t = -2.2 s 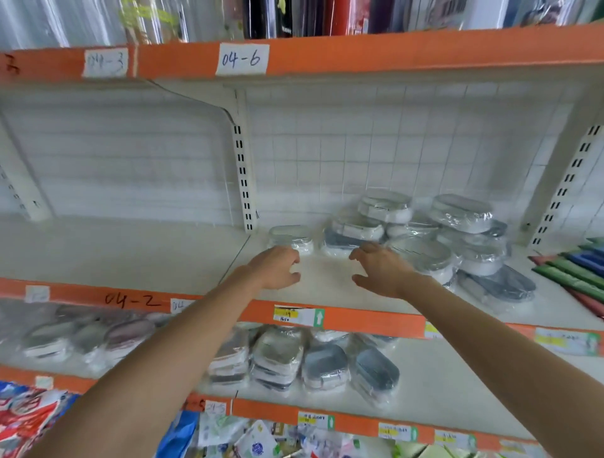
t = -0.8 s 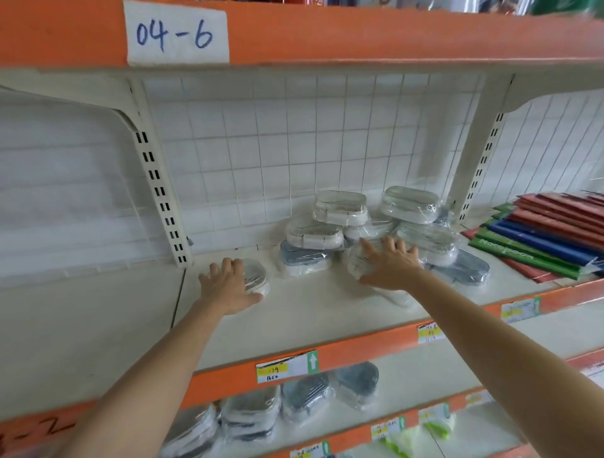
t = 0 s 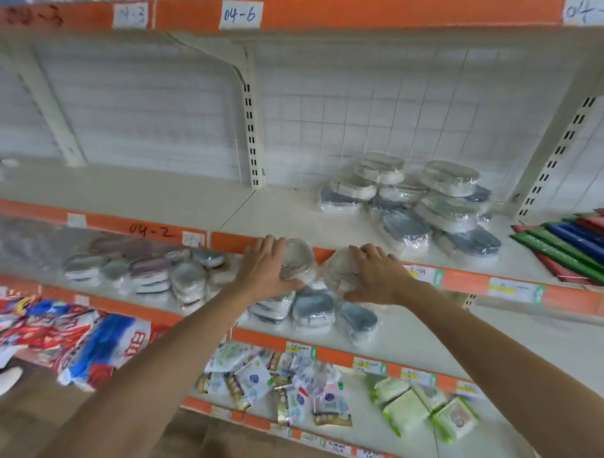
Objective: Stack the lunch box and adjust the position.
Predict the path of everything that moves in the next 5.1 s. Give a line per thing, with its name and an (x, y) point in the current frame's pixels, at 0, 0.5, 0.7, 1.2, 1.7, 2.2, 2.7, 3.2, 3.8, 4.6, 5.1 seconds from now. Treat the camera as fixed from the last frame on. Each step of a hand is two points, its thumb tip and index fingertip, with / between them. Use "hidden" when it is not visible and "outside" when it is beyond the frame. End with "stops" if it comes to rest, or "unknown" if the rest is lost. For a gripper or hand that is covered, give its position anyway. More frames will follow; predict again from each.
pale green wrapped lunch box: (288, 263) (291, 336) (302, 337) (320, 305) stops
pale green wrapped lunch box: (351, 272) (363, 352) (364, 357) (361, 315) (359, 306) (364, 308) stops
pale green wrapped lunch box: (380, 169) (380, 169) (380, 169) (380, 169) (380, 169) (380, 169) (380, 169) (380, 169) (380, 169) (374, 173) (354, 190)
left hand: (305, 284)/(286, 238) (304, 358)/(291, 312) (312, 355)/(300, 312) (330, 316)/(319, 285) (333, 311)/(322, 282) (319, 328)/(318, 321) (337, 328)/(334, 325) (361, 248)/(359, 242) (373, 177)/(371, 162) (383, 193)/(373, 160) (373, 209)/(345, 178)
right hand: (343, 296)/(350, 249) (352, 375)/(357, 329) (352, 380)/(359, 335) (351, 327)/(364, 299) (350, 311)/(365, 289) (347, 333)/(356, 316) (379, 342)/(375, 325) (401, 253)/(405, 235) (417, 200)/(437, 186) (421, 217)/(440, 196) (419, 219)/(446, 189)

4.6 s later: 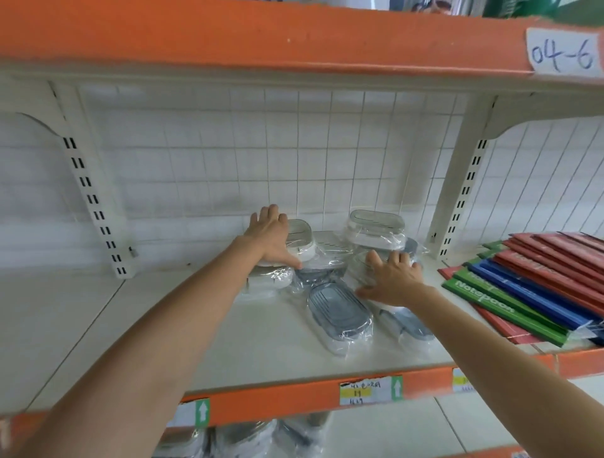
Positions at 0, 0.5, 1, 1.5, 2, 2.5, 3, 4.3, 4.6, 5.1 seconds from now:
pale green wrapped lunch box: (287, 241) (264, 284) (278, 426) outside outside outside (365, 404) (359, 394) stops
pale green wrapped lunch box: (377, 272) (374, 287) (377, 397) (384, 456) outside outside (414, 404) (414, 394) stops
left hand: (303, 267)/(282, 222) (295, 309)/(248, 264) outside/(250, 394) outside outside outside (374, 421)/(354, 384) outside outside (373, 400)/(368, 399)
right hand: (354, 290)/(368, 257) (356, 306)/(376, 256) (373, 437)/(369, 353) outside/(380, 420) outside outside/(451, 453) (407, 420)/(413, 385) outside outside (422, 403)/(404, 378)

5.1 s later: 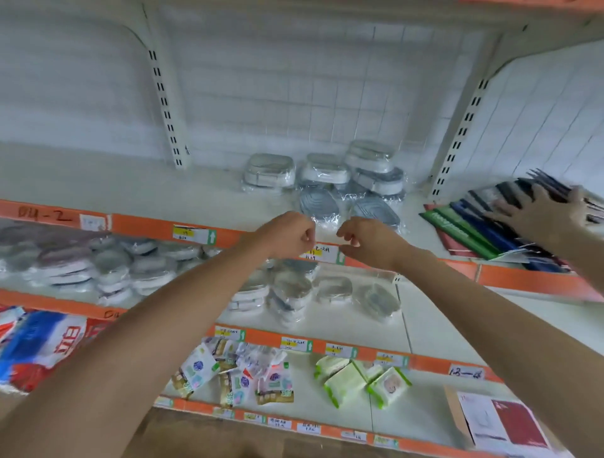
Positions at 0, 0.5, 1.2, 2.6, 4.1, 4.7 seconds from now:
blue wrapped lunch box: (319, 208) (319, 208) (327, 214) (259, 333) (337, 312) (335, 315)
blue wrapped lunch box: (376, 213) (376, 213) (373, 213) (354, 332) (375, 313) (378, 319)
left hand: (311, 240)/(310, 242) (301, 209)/(318, 188) (317, 233)/(333, 193) (271, 367)/(242, 309) (345, 327)/(330, 296) (303, 354)/(304, 351)
right hand: (340, 245)/(337, 234) (362, 204)/(370, 185) (351, 220)/(386, 201) (344, 364)/(362, 299) (361, 325)/(382, 301) (357, 364)/(356, 346)

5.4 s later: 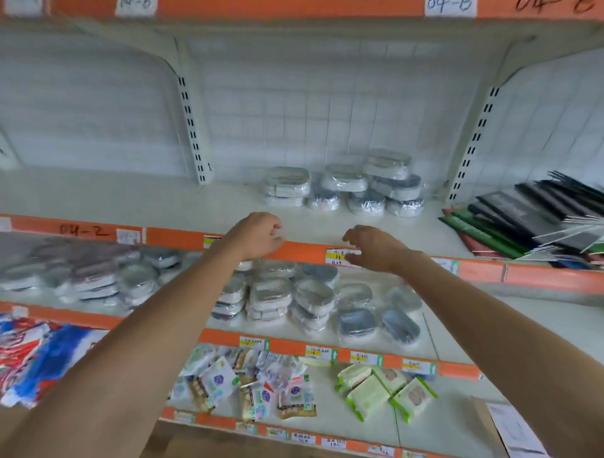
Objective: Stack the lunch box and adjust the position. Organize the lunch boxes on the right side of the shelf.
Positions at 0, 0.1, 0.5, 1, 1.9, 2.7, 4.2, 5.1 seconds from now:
pale green wrapped lunch box: (287, 181) (287, 181) (289, 177) (289, 179) (263, 185) (236, 202) (335, 356) (363, 285)
pale green wrapped lunch box: (344, 178) (344, 178) (341, 171) (341, 176) (313, 179) (295, 210) (400, 354) (401, 289)
left hand: (280, 238)/(278, 229) (283, 219)/(280, 207) (299, 189)/(293, 165) (303, 193)/(295, 170) (276, 200)/(256, 174) (249, 220)/(229, 183) (346, 381)/(325, 343) (374, 297)/(359, 272)
right hand: (345, 254)/(342, 236) (341, 233)/(340, 214) (333, 186)/(338, 163) (332, 192)/(345, 160) (301, 194)/(315, 171) (287, 232)/(292, 199) (385, 375)/(408, 343) (390, 295)/(408, 277)

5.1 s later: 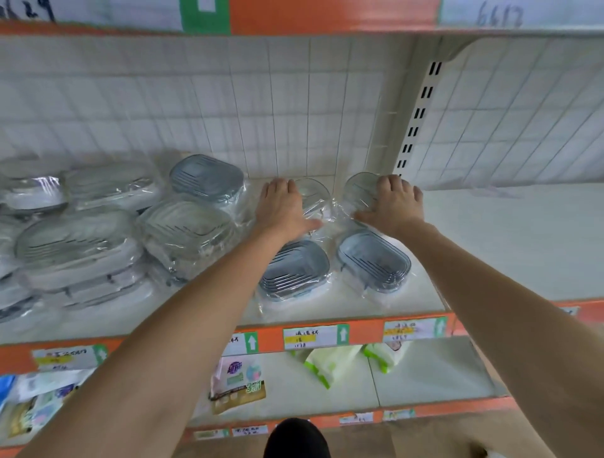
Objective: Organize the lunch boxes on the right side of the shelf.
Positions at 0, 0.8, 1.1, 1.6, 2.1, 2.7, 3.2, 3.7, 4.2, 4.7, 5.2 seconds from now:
pale green wrapped lunch box: (371, 196) (384, 190) stops
left hand: (323, 220)/(291, 180) (269, 323)/(265, 302) (99, 445)/(137, 362) unknown
right hand: (352, 211)/(381, 176) (334, 317)/(331, 280) (252, 438)/(251, 340) unknown

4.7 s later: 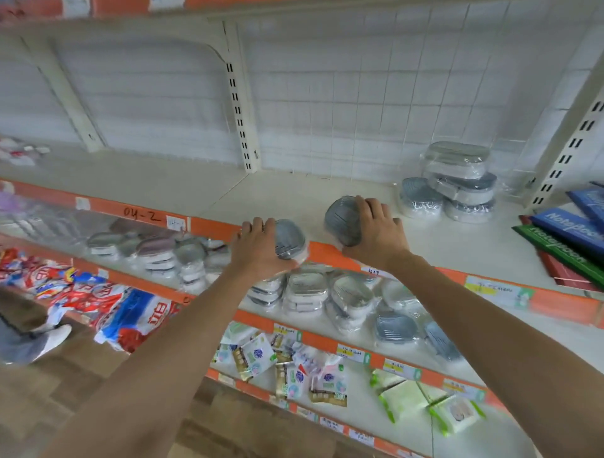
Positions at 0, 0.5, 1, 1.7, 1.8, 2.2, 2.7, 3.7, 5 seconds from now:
blue wrapped lunch box: (282, 242) (301, 351) (368, 378) (407, 319) (408, 318) (405, 323) stops
blue wrapped lunch box: (349, 222) (388, 368) (432, 394) (448, 331) (449, 330) (455, 336) stops
pale green wrapped lunch box: (457, 161) (457, 161) (457, 161) (457, 161) (457, 161) (457, 161) (457, 161) (457, 161) (516, 179)
left hand: (299, 262)/(272, 222) (316, 381)/(291, 328) (380, 407)/(361, 357) (416, 336)/(404, 304) (415, 336)/(404, 304) (402, 352)/(404, 338) (354, 370)/(355, 356) (410, 204)/(403, 198) (453, 199)/(466, 171)
right hand: (339, 247)/(357, 196) (383, 396)/(396, 333) (423, 414)/(440, 369) (438, 342)/(458, 317) (437, 342)/(458, 316) (432, 357)/(443, 336) (411, 387)/(407, 360) (450, 188)/(460, 162) (495, 191)/(542, 166)

